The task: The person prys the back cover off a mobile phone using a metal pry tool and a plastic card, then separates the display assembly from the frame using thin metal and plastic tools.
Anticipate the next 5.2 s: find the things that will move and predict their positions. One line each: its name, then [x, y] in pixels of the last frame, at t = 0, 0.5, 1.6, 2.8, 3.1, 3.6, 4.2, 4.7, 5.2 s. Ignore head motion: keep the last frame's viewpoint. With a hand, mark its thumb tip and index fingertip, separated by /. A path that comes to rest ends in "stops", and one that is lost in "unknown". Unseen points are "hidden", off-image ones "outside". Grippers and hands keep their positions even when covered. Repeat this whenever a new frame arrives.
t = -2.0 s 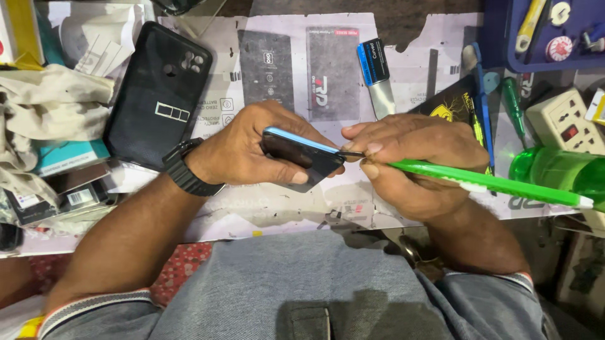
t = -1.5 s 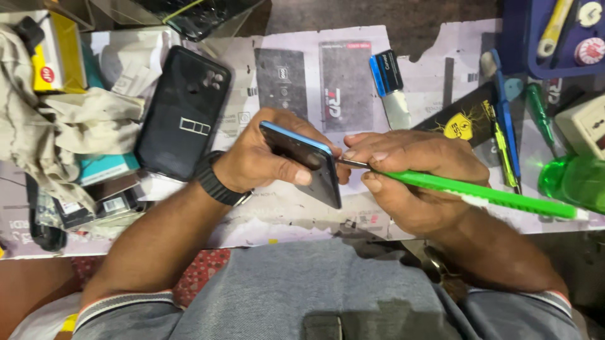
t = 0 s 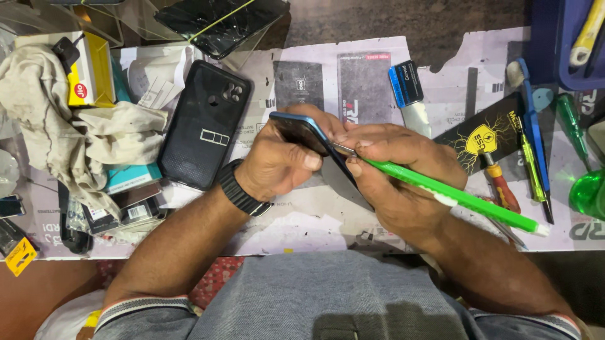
blue smartphone with cracked screen: [320, 151] [324, 149] [318, 155] [311, 163] [311, 165] [313, 145] [315, 157] [308, 155] [304, 149]
green utility knife: [444, 192] [452, 196] [436, 185] [432, 209] [434, 219] [433, 222] [431, 200] [421, 193] [419, 200]
left hand: [315, 165]/[324, 135] [309, 145]/[322, 129] [299, 151]/[309, 135] [294, 156]/[330, 122] [292, 161]/[330, 124] [303, 148]/[323, 102] [326, 133]/[315, 108] [315, 127]/[301, 107] [312, 120]/[295, 105]
right hand: [353, 157]/[368, 147] [358, 153]/[374, 146] [348, 162]/[357, 153] [338, 178]/[350, 168] [337, 189]/[350, 177] [341, 173]/[355, 165] [341, 158]/[352, 153] [335, 158]/[348, 148] [344, 170]/[353, 160]

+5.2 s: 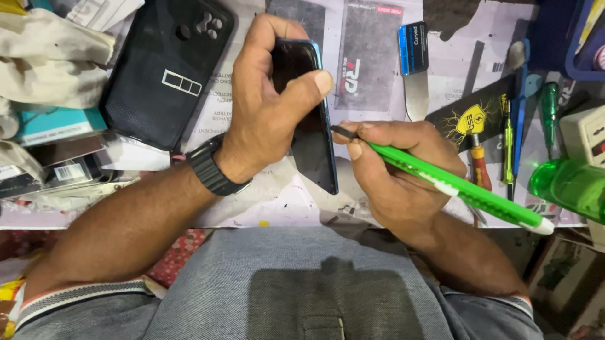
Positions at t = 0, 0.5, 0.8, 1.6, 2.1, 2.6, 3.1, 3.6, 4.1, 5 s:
green utility knife: [444, 180] [430, 195] [429, 185] [441, 151] [428, 186] [435, 172] [440, 166] [437, 177] [414, 199] [396, 205]
right hand: [356, 144]/[371, 133] [350, 149]/[366, 141] [353, 148]/[366, 138] [362, 136]/[367, 131] [347, 146]/[364, 132] [353, 137]/[362, 129] [358, 142]/[368, 134] [354, 140]/[369, 133] [348, 140]/[367, 134] [344, 138]/[359, 137]

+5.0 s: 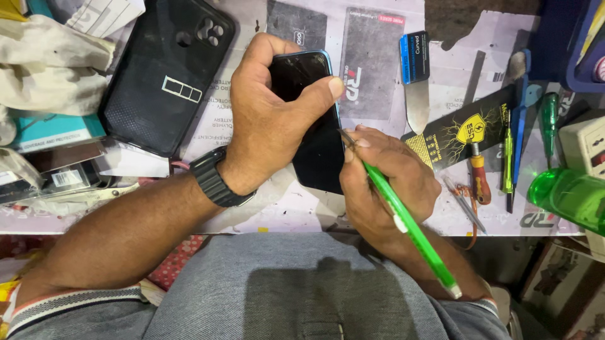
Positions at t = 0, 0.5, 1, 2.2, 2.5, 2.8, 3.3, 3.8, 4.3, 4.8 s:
blue smartphone with cracked screen: [311, 123] [325, 116] [323, 124] [323, 141] [316, 148] [321, 143] stops
green utility knife: [402, 213] [453, 170] [457, 171] [451, 157] [453, 154] [454, 156] [452, 136] [453, 147] stops
left hand: [336, 83]/[304, 67] [315, 96]/[320, 34] [328, 93]/[332, 58] [316, 75]/[352, 90] [295, 48]/[353, 106] [303, 62]/[355, 94] [306, 66]/[353, 82] [309, 66]/[355, 90] stops
right hand: [350, 145]/[366, 145] [387, 133]/[398, 127] [387, 138]/[400, 131] [394, 121]/[412, 115] [393, 119]/[412, 114] [395, 119]/[409, 116] [396, 112]/[410, 103] [395, 115]/[409, 106] [394, 112]/[405, 110] [392, 117]/[407, 110]

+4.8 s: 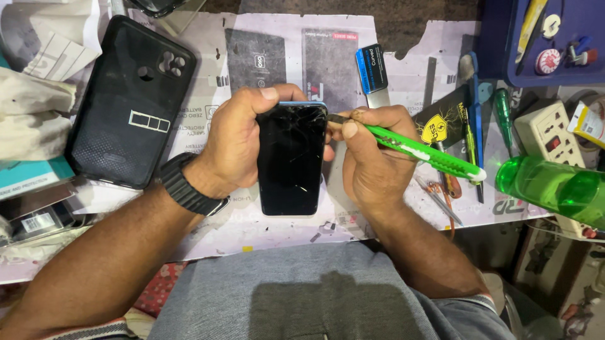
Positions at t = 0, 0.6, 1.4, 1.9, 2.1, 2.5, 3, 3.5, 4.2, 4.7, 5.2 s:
blue smartphone with cracked screen: [291, 159] [287, 157] [287, 157] [282, 154] [282, 155] [279, 153] [282, 153] [282, 153] [277, 145] stops
green utility knife: [408, 145] [400, 123] [395, 120] [391, 115] [392, 113] [393, 116] [390, 114] [390, 120] [343, 159] stops
metal pry tool with blue and black handle: [374, 85] [374, 85] [374, 85] [374, 85] [374, 85] [374, 85] [374, 85] [374, 85] [374, 85] [382, 46] [400, 103]
left hand: [267, 91]/[312, 103] [266, 90]/[311, 104] [271, 90]/[311, 107] [260, 80]/[315, 99] [263, 83]/[314, 100] [261, 80]/[313, 99] [261, 81]/[312, 99] [257, 79]/[311, 98] [249, 73]/[301, 92] [254, 73]/[303, 90] [245, 72]/[302, 93]
right hand: [352, 126]/[365, 119] [358, 120]/[361, 110] [348, 125]/[352, 115] [382, 109]/[383, 105] [381, 110]/[382, 104] [379, 115]/[381, 105] [383, 110]/[382, 104] [387, 115]/[386, 115] [367, 96]/[403, 70] [377, 58]/[384, 45] [384, 104]/[407, 94]

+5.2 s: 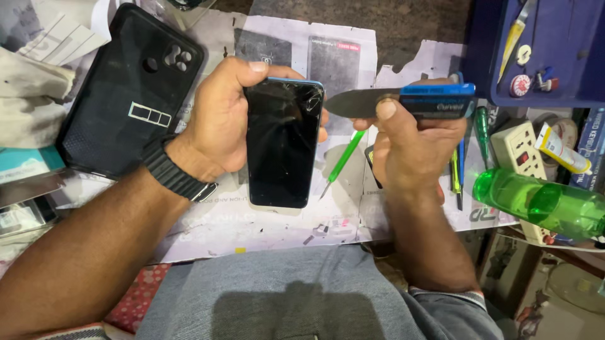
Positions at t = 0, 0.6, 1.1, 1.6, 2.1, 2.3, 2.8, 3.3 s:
blue smartphone with cracked screen: [283, 143] [282, 140] [282, 140] [282, 141] [281, 142] [282, 143] [295, 138] [312, 132]
metal pry tool with blue and black handle: [402, 102] [395, 107] [388, 108] [381, 106] [380, 105] [380, 105] [394, 96] [410, 88]
left hand: [256, 65]/[309, 89] [259, 66]/[307, 84] [261, 65]/[311, 88] [264, 66]/[308, 95] [267, 67]/[312, 95] [266, 67]/[311, 95] [266, 71]/[323, 86] [273, 65]/[344, 92]
right hand: [386, 103]/[406, 96] [379, 106]/[400, 105] [363, 113]/[364, 106] [350, 112]/[347, 105] [349, 109]/[346, 102] [350, 109]/[349, 102] [361, 99]/[358, 103] [375, 88]/[370, 93]

